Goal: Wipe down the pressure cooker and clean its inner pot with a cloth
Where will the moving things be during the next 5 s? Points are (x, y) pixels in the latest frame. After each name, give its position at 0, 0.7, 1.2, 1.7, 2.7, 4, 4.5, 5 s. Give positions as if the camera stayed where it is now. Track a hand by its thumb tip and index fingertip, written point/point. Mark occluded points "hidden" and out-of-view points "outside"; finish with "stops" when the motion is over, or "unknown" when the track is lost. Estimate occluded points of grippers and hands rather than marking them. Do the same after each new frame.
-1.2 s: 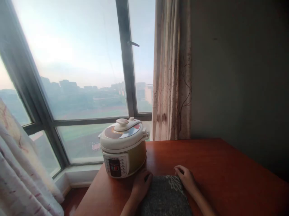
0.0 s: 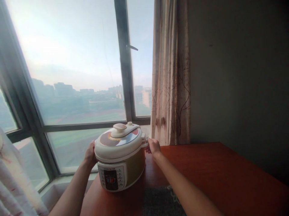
white and gold pressure cooker: (121, 157) (139, 155) (160, 152) (162, 153) stops
gray patterned cloth: (164, 202) (164, 202) (164, 202) (164, 202) (164, 202) hidden hidden (214, 195)
right hand: (145, 137)/(146, 136) (163, 130)/(163, 134) (181, 129)/(181, 131) (188, 132)/(187, 136) (183, 201)/(179, 192) unknown

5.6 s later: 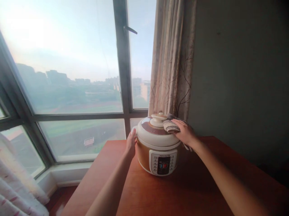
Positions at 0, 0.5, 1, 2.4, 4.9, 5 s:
white and gold pressure cooker: (158, 145) (159, 145) hidden (157, 152) hidden hidden
gray patterned cloth: (174, 127) (172, 117) (173, 119) (171, 128) (158, 143) (163, 145)
right hand: (172, 131)/(169, 121) (170, 118)/(169, 115) (171, 121)/(173, 120) (171, 132)/(166, 122) (147, 158)/(139, 139) (155, 161)/(147, 141)

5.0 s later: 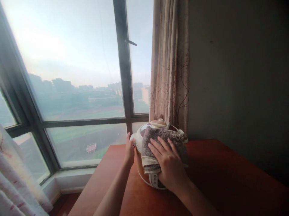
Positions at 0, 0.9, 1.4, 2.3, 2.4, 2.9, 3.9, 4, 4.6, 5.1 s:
gray patterned cloth: (163, 148) (175, 137) (177, 141) (168, 122) (170, 123) (173, 144) (152, 143) (154, 154) (173, 137) (174, 119)
right hand: (156, 163)/(148, 144) (176, 142)/(172, 132) (179, 147)/(176, 133) (165, 122)/(165, 119) (169, 125)/(167, 124) (170, 155)/(166, 138) (136, 152)/(134, 138) (138, 171)/(135, 152) (172, 141)/(169, 128) (175, 116)/(174, 122)

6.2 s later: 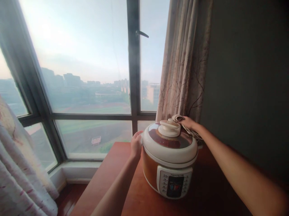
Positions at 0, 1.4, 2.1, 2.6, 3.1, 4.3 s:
gray patterned cloth: (182, 121) (180, 123) (176, 119) (180, 122) (190, 140) (187, 126)
right hand: (176, 121)/(176, 121) (180, 124)/(176, 123) (175, 123)/(175, 123) (179, 123)/(176, 122) (191, 146)/(186, 135) (180, 122)/(181, 118)

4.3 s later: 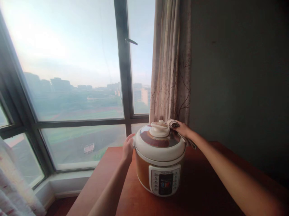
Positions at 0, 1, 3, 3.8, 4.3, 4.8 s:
gray patterned cloth: (176, 127) (168, 157) (141, 130) (162, 149) (155, 131) (149, 119)
left hand: (134, 141)/(136, 135) (134, 140)/(136, 135) (148, 137)/(148, 130) (183, 168)/(182, 143) unknown
right hand: (170, 123)/(171, 119) (161, 176)/(155, 151) (175, 130)/(171, 127) stops

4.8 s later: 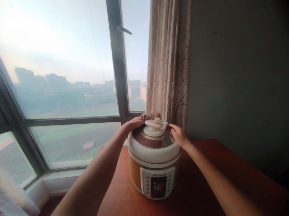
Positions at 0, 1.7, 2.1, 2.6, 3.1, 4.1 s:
gray patterned cloth: (144, 118) (163, 118) (154, 118) (146, 119) (138, 126) (139, 127)
left hand: (150, 122)/(149, 123) (164, 121)/(162, 122) (154, 121)/(155, 122) (148, 119)/(149, 120) (140, 134)/(143, 133) (144, 131)/(149, 126)

